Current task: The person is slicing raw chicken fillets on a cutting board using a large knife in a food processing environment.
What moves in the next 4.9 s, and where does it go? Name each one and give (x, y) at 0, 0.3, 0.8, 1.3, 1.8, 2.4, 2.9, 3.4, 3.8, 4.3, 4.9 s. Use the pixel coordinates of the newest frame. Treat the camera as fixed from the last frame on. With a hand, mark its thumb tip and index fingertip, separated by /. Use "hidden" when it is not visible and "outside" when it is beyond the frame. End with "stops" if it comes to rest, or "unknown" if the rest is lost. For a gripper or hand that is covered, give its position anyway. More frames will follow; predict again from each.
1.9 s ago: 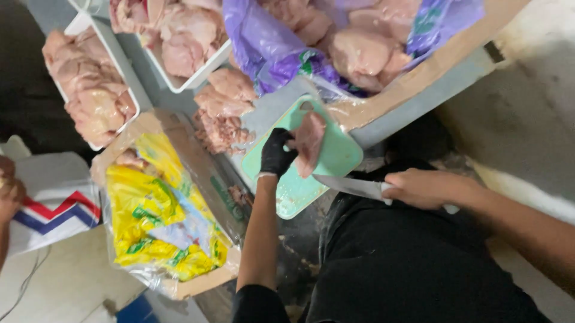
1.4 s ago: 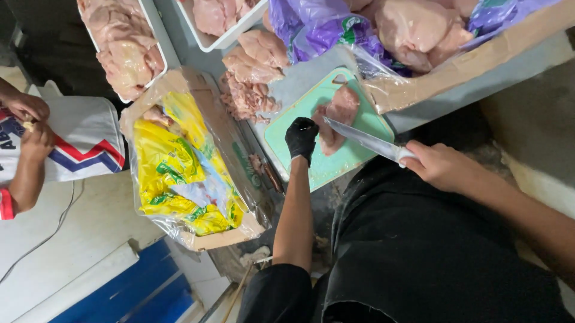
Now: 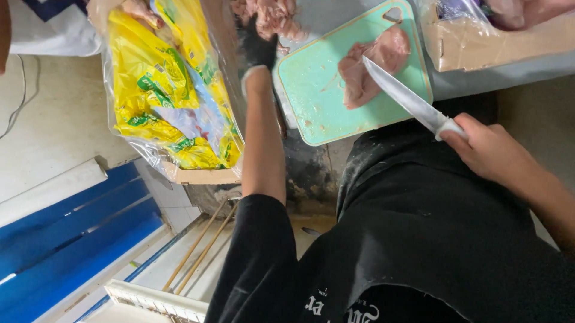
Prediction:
large white-handled knife: (426, 114) (434, 118) (429, 120) (412, 118) (387, 121) (379, 152) (440, 144) (440, 149) (446, 133) (433, 134) (357, 89)
raw chicken breast: (374, 65) (377, 64) (371, 81) (371, 79) (374, 74) (369, 83) (373, 81) (371, 85) (370, 84) (359, 85) (349, 82)
narrow chicken tenderloin: hidden hidden hidden (344, 69) (337, 79) (284, 91) (291, 81) stops
left hand: (276, 34)/(256, 13) (364, 82)/(342, 77) (335, 112)/(337, 90) (350, 79)/(335, 67) (335, 78)/(333, 72) (274, 87)/(272, 84) (363, 63)/(370, 51) (355, 75)/(345, 79) (353, 73)/(349, 73) (341, 73)/(341, 68) (325, 73)/(324, 74)
right hand: (445, 135)/(457, 141) (453, 141)/(465, 145) (450, 144)/(457, 144) (424, 132)/(435, 138) (395, 131)/(404, 132) (393, 154)/(399, 160) (462, 161)/(466, 161) (459, 162)/(467, 165) (467, 150)/(473, 150) (450, 157)/(455, 152) (369, 99)/(379, 109)

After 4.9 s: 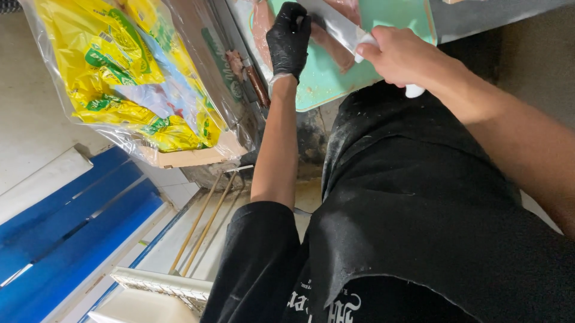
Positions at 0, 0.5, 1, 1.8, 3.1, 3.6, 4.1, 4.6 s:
large white-handled knife: (347, 34) (347, 55) (403, 88) (408, 72) (426, 84) (371, 83) (341, 73) (333, 72)
raw chicken breast: (336, 25) (329, 9) (325, 10) hidden outside stops
narrow chicken tenderloin: (261, 29) (261, 29) (261, 29) (261, 29) (260, 18) (264, 41) stops
left hand: (306, 17)/(304, 18) (304, 31)/(299, 29) (252, 9)/(244, 13) unknown
right hand: (362, 47)/(376, 57) (360, 67)/(369, 73) (426, 100)/(445, 109) (427, 93)/(438, 100) (439, 106)/(451, 112) (382, 106)/(402, 103) (352, 92)/(368, 91) (336, 84)/(358, 85)

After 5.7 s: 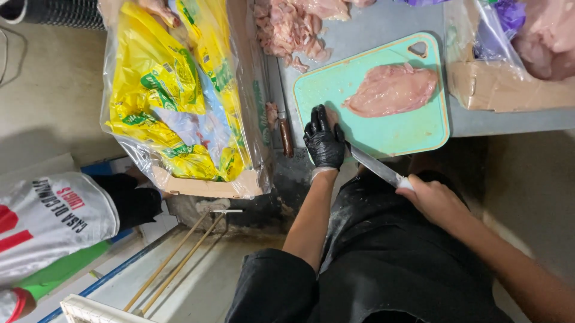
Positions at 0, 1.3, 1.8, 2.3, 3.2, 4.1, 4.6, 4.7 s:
large white-handled knife: (388, 174) (360, 162) (415, 187) (443, 176) (422, 160) (413, 148) (402, 170) (402, 163)
raw chicken breast: (393, 91) (393, 91) (393, 91) (393, 91) (383, 106) (380, 117) stops
narrow chicken tenderloin: (332, 122) (322, 139) (332, 137) outside hidden hidden hidden hidden
left hand: (337, 126)/(320, 106) (323, 134)/(318, 125) (333, 126)/(328, 119) outside (375, 117)/(391, 101) (393, 135)/(411, 115) (389, 134)/(408, 115) (389, 133)/(408, 114)
right hand: (402, 187)/(413, 191) (372, 181)/(387, 181) (426, 204)/(442, 210) (457, 203)/(457, 201) (425, 182)/(421, 191) (410, 164)/(406, 175) (403, 190)/(401, 197) (402, 180)/(402, 190)

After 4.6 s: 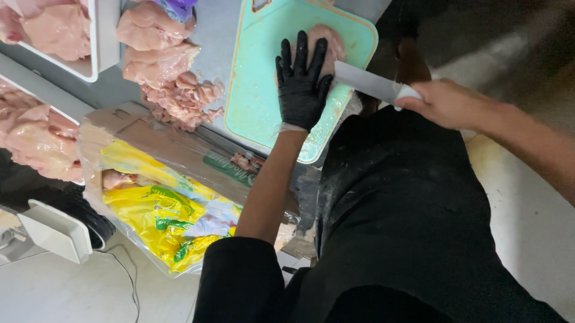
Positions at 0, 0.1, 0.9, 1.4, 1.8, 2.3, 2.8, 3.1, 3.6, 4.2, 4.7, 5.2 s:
large white-handled knife: (381, 87) (372, 83) (364, 100) (341, 103) (367, 142) (350, 102) (339, 128) (368, 136) (379, 75) (378, 62) (364, 74) (354, 82)
thin chicken slice: hidden hidden hidden hidden hidden (254, 92) (249, 111) (133, 150) (138, 15) hidden hidden hidden
left hand: (333, 74)/(325, 42) (332, 73)/(324, 41) (339, 73)/(328, 42) (348, 73)/(329, 40) (325, 64)/(316, 34) (233, 88)/(229, 81) (226, 110)/(220, 108) (120, 159)/(130, 152) (163, 29)/(126, 3) (328, 75)/(321, 41) (335, 86)/(331, 55) (335, 80)/(325, 47)
right hand: (400, 104)/(410, 110) (388, 97)/(402, 103) (381, 116)/(398, 122) (354, 118)/(369, 117) (387, 155)/(392, 157) (372, 116)/(390, 117) (350, 137)/(368, 138) (388, 145)/(403, 150) (398, 93)/(405, 105) (394, 78)/(402, 94) (372, 90)/(390, 103) (369, 101)/(380, 105)

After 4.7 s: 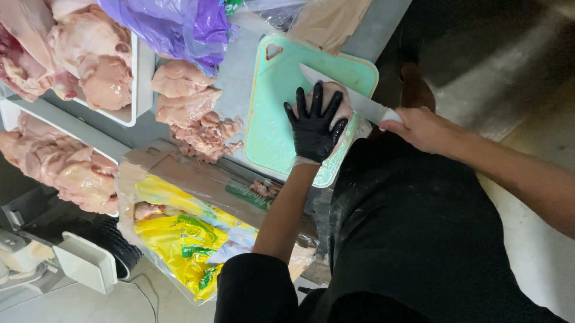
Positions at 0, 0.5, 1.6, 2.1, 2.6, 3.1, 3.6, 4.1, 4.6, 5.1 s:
large white-handled knife: (370, 109) (362, 115) (351, 130) (357, 135) (365, 157) (400, 178) (333, 130) (377, 177) (370, 127) (389, 106)
thin chicken slice: hidden hidden hidden hidden hidden (312, 96) (278, 139) (253, 168) hidden hidden
left hand: (345, 119)/(340, 93) (345, 114)/(334, 87) (351, 113)/(336, 86) (354, 118)/(335, 88) (356, 117)/(336, 88) (308, 100)/(302, 85) (242, 130)/(242, 123) (221, 170)/(218, 164) (140, 66)/(129, 76) (339, 110)/(328, 83)
right hand: (379, 122)/(396, 132) (377, 131)/(387, 133) (360, 140)/(377, 140) (368, 145)/(387, 145) (377, 167)/(387, 170) (421, 187)/(439, 184) (346, 141)/(365, 138) (393, 189)/(406, 187) (394, 142)/(403, 145) (404, 120)/(407, 128)

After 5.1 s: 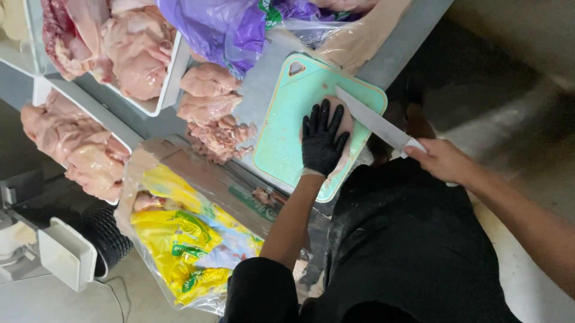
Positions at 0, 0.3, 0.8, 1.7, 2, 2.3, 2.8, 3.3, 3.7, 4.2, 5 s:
large white-handled knife: (395, 137) (370, 123) (383, 141) (356, 144) (370, 154) (356, 151) (364, 173) (391, 199) (392, 162) (346, 169) (375, 170)
thin chicken slice: hidden hidden hidden hidden hidden hidden hidden hidden (305, 148) (297, 154) (103, 141)
left hand: (349, 134)/(342, 109) (348, 137)/(340, 110) (348, 137)/(341, 111) (351, 135)/(341, 110) (353, 137)/(343, 110) (354, 140)/(342, 110) (362, 146)/(346, 114) (345, 132)/(341, 109) (280, 137)/(282, 131) (269, 152)/(260, 150) (33, 140)/(40, 133)
right hand: (408, 151)/(411, 160) (377, 136)/(393, 149) (393, 150)/(409, 164) (362, 153)/(377, 160) (380, 166)/(392, 171) (365, 161)/(379, 165) (374, 183)/(385, 188) (409, 212)/(416, 214) (406, 176)/(421, 181) (355, 181)/(369, 185) (390, 181)/(402, 184)

